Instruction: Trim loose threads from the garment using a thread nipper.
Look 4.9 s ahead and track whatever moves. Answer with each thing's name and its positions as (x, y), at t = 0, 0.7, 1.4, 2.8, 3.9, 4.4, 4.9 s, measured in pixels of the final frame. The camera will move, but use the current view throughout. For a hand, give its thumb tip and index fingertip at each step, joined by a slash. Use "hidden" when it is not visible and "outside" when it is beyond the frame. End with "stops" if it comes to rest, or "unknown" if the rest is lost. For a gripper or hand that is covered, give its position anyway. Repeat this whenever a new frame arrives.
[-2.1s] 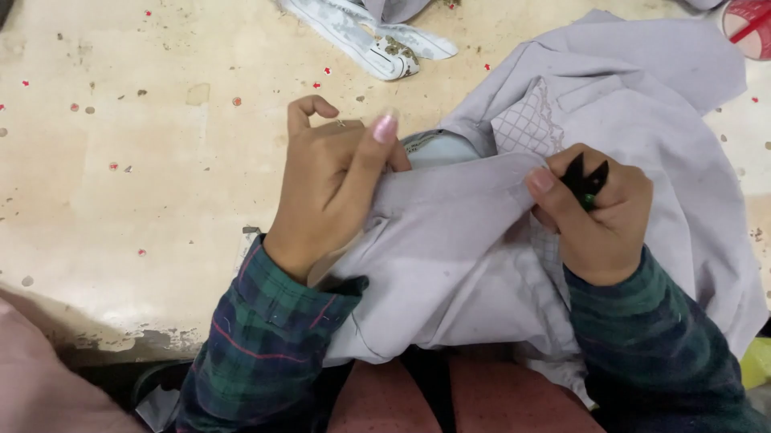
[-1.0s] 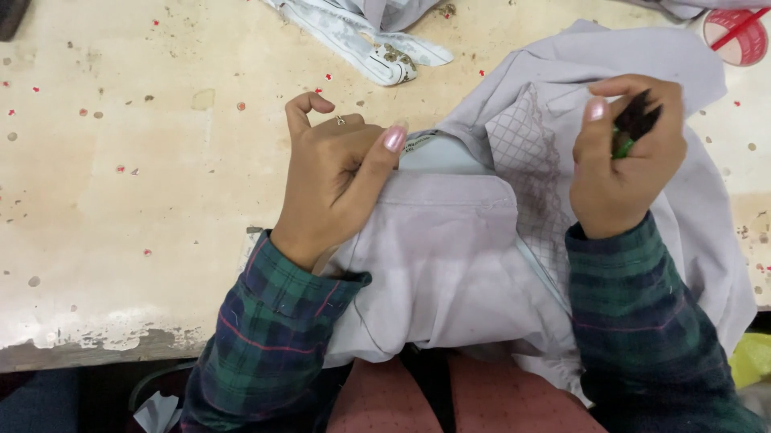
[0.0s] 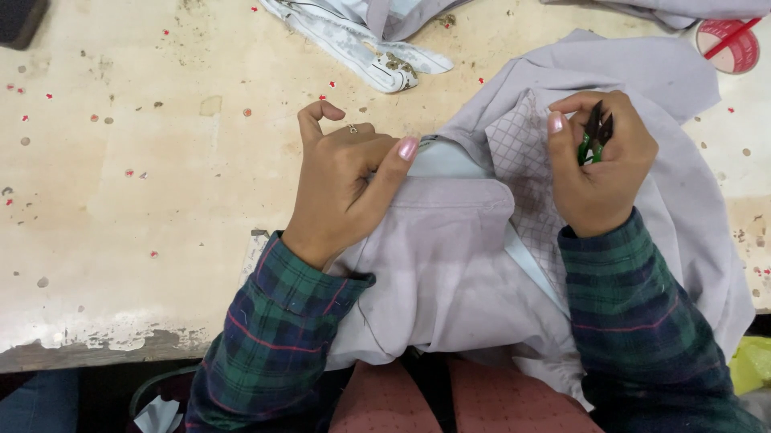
light grey-lilac garment: (528, 207) (525, 209) (527, 214) (525, 213) (533, 244) (447, 259) (469, 224)
green thread nipper with black blades: (594, 135) (591, 134) (542, 160) hidden (552, 113) (608, 185) (672, 269)
left hand: (411, 141)/(372, 195) (413, 144)/(375, 196) (451, 198)/(384, 208) (361, 116)/(356, 128) (371, 273)/(344, 255) (290, 202)/(287, 210) (258, 295)/(293, 274)
right hand: (562, 110)/(558, 115) (558, 111)/(556, 115) (518, 156)/(530, 167) (507, 157)/(500, 141) (527, 109)/(530, 80) (587, 116)/(587, 98) (654, 249)/(660, 238)

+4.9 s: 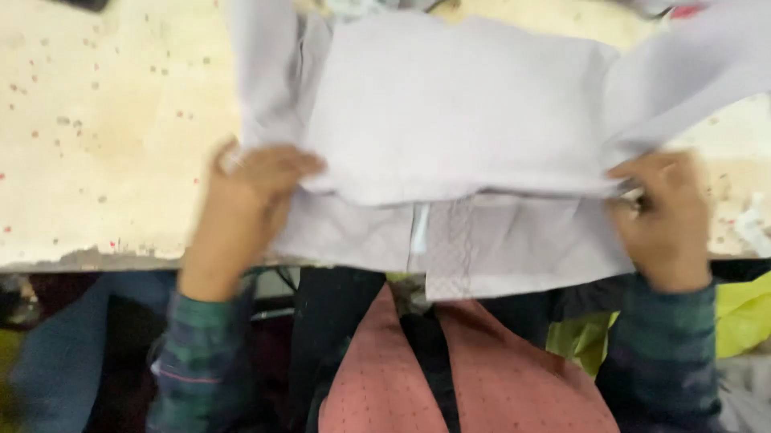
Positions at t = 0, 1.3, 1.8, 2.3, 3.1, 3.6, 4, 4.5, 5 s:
light grey-lilac garment: (458, 138) (433, 178) (428, 172) (433, 176) (350, 146) (340, 121) (345, 93) stops
green thread nipper with black blades: (631, 200) (542, 216) (568, 196) (562, 199) (498, 91) (432, 185) (446, 142) (439, 152) (439, 154)
left hand: (289, 185)/(318, 167) (399, 250)/(369, 184) (394, 292)/(414, 260) (370, 205)/(358, 177) (440, 78)/(410, 109) (415, 79)/(381, 109) (422, 92)/(397, 124) (426, 99)/(403, 130) (425, 100)/(398, 130)
right hand: (616, 185)/(621, 173) (531, 208)/(522, 188) (550, 188)/(539, 164) (543, 194)/(563, 185) (456, 99)/(464, 109) (425, 190)/(417, 188) (448, 140)/(436, 153) (442, 154)/(431, 157) (441, 158)/(433, 157)

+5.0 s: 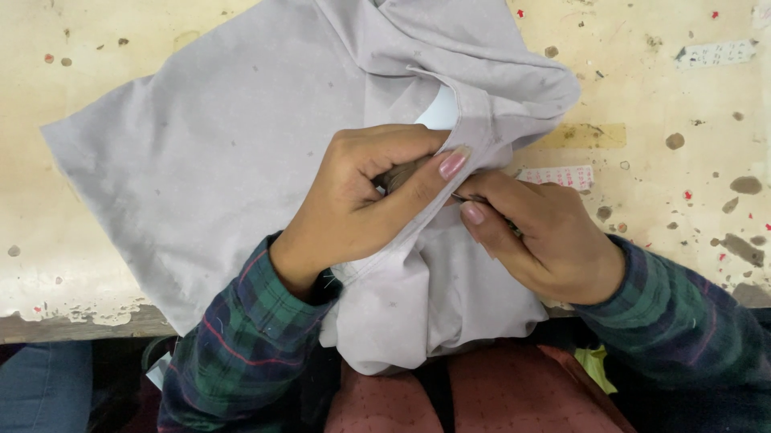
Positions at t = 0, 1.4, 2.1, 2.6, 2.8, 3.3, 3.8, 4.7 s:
light grey-lilac garment: (313, 168) (307, 169) (307, 171) (304, 172) (304, 172) (284, 167) (280, 172) (280, 175)
green thread nipper with black blades: (470, 201) (494, 219) (492, 216) hidden hidden hidden (433, 235) (436, 237)
left hand: (458, 154)/(409, 201) (466, 159)/(412, 203) (468, 162)/(411, 204) (470, 165)/(425, 208) (466, 160)/(446, 198) (454, 149)/(403, 197) (453, 153)/(405, 198) (454, 156)/(413, 202)
right hand: (473, 212)/(459, 202) (473, 219)/(457, 206) (473, 217)/(461, 211) (487, 218)/(471, 208) (454, 265)/(454, 273) (452, 252)/(433, 246) (448, 247)/(433, 233) (450, 245)/(432, 230)

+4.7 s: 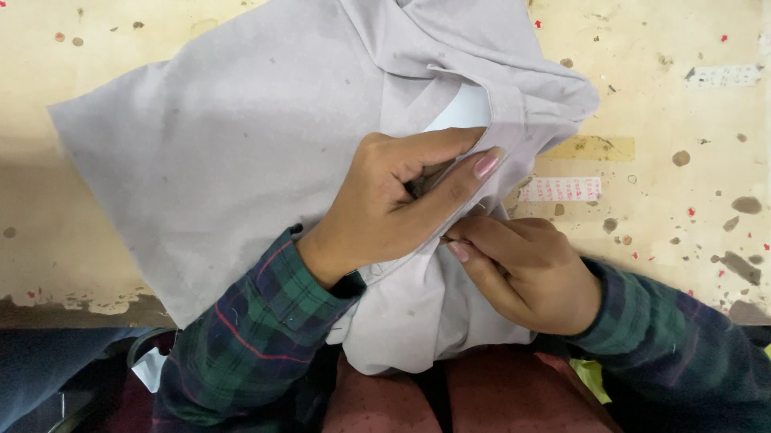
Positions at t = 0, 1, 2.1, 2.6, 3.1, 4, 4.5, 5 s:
green thread nipper with black blades: (451, 241) (513, 241) hidden hidden (532, 216) hidden hidden hidden
left hand: (489, 160)/(442, 204) (488, 159)/(445, 200) (493, 164)/(464, 208) (487, 160)/(465, 201) (491, 168)/(452, 206) (487, 156)/(449, 201) (489, 159)/(462, 201) (490, 163)/(447, 203)
right hand: (465, 249)/(447, 233) (485, 228)/(478, 221) (485, 223)/(485, 226) (481, 284)/(458, 271) (487, 204)/(505, 197) (470, 246)/(457, 239) (466, 246)/(454, 239) (569, 177)/(535, 200)

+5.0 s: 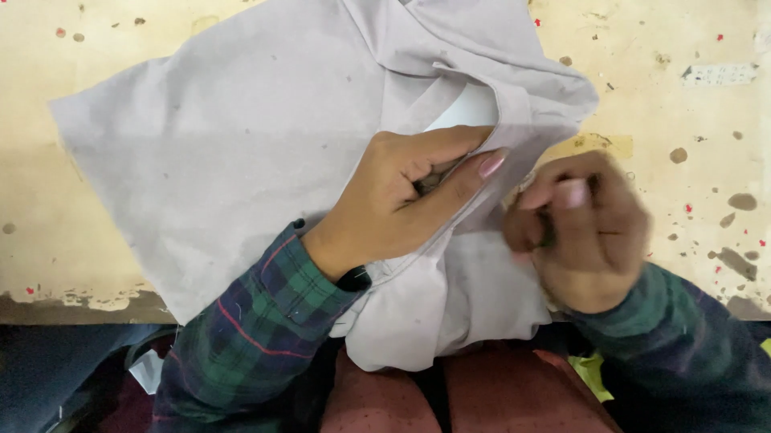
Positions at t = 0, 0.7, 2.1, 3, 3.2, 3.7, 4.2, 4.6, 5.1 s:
green thread nipper with black blades: hidden (487, 221) hidden (563, 184) (565, 195) hidden hidden hidden (537, 209)
left hand: (495, 159)/(451, 199) (497, 156)/(444, 195) (489, 141)/(449, 183) (488, 144)/(455, 179) (491, 144)/(450, 182) (495, 145)/(461, 189) (494, 146)/(463, 187) (496, 149)/(467, 187) (496, 148)/(471, 192)
right hand: (571, 175)/(537, 198) (484, 226)/(472, 226) (461, 304)/(466, 302) (536, 170)/(540, 159) (533, 192)/(516, 193) (475, 230)/(458, 226) (477, 232)/(466, 234) (473, 233)/(463, 232) (479, 204)/(500, 184)

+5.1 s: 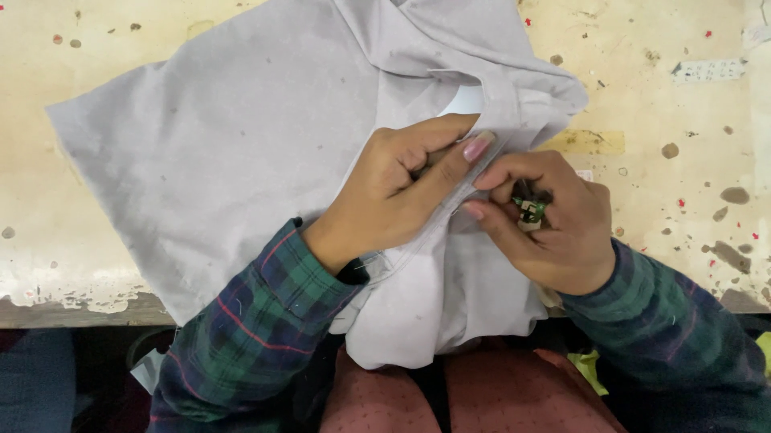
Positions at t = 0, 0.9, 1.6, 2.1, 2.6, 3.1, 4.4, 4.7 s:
light grey-lilac garment: (320, 166) (317, 161) (324, 183) (328, 169) (347, 193) (323, 176) (473, 108) (627, 178)
green thread nipper with black blades: (529, 204) (625, 162) (690, 127) (737, 103) stops
left hand: (483, 143)/(460, 187) (476, 136)/(460, 176) (454, 119)/(446, 179) (485, 167)/(503, 133) outside (345, 142)/(326, 136) unknown
right hand: (471, 200)/(491, 180) (586, 140)/(595, 147) (701, 15)/(734, 38) (532, 104)/(521, 96) (531, 141)/(525, 128) (482, 245)/(501, 193) outside outside

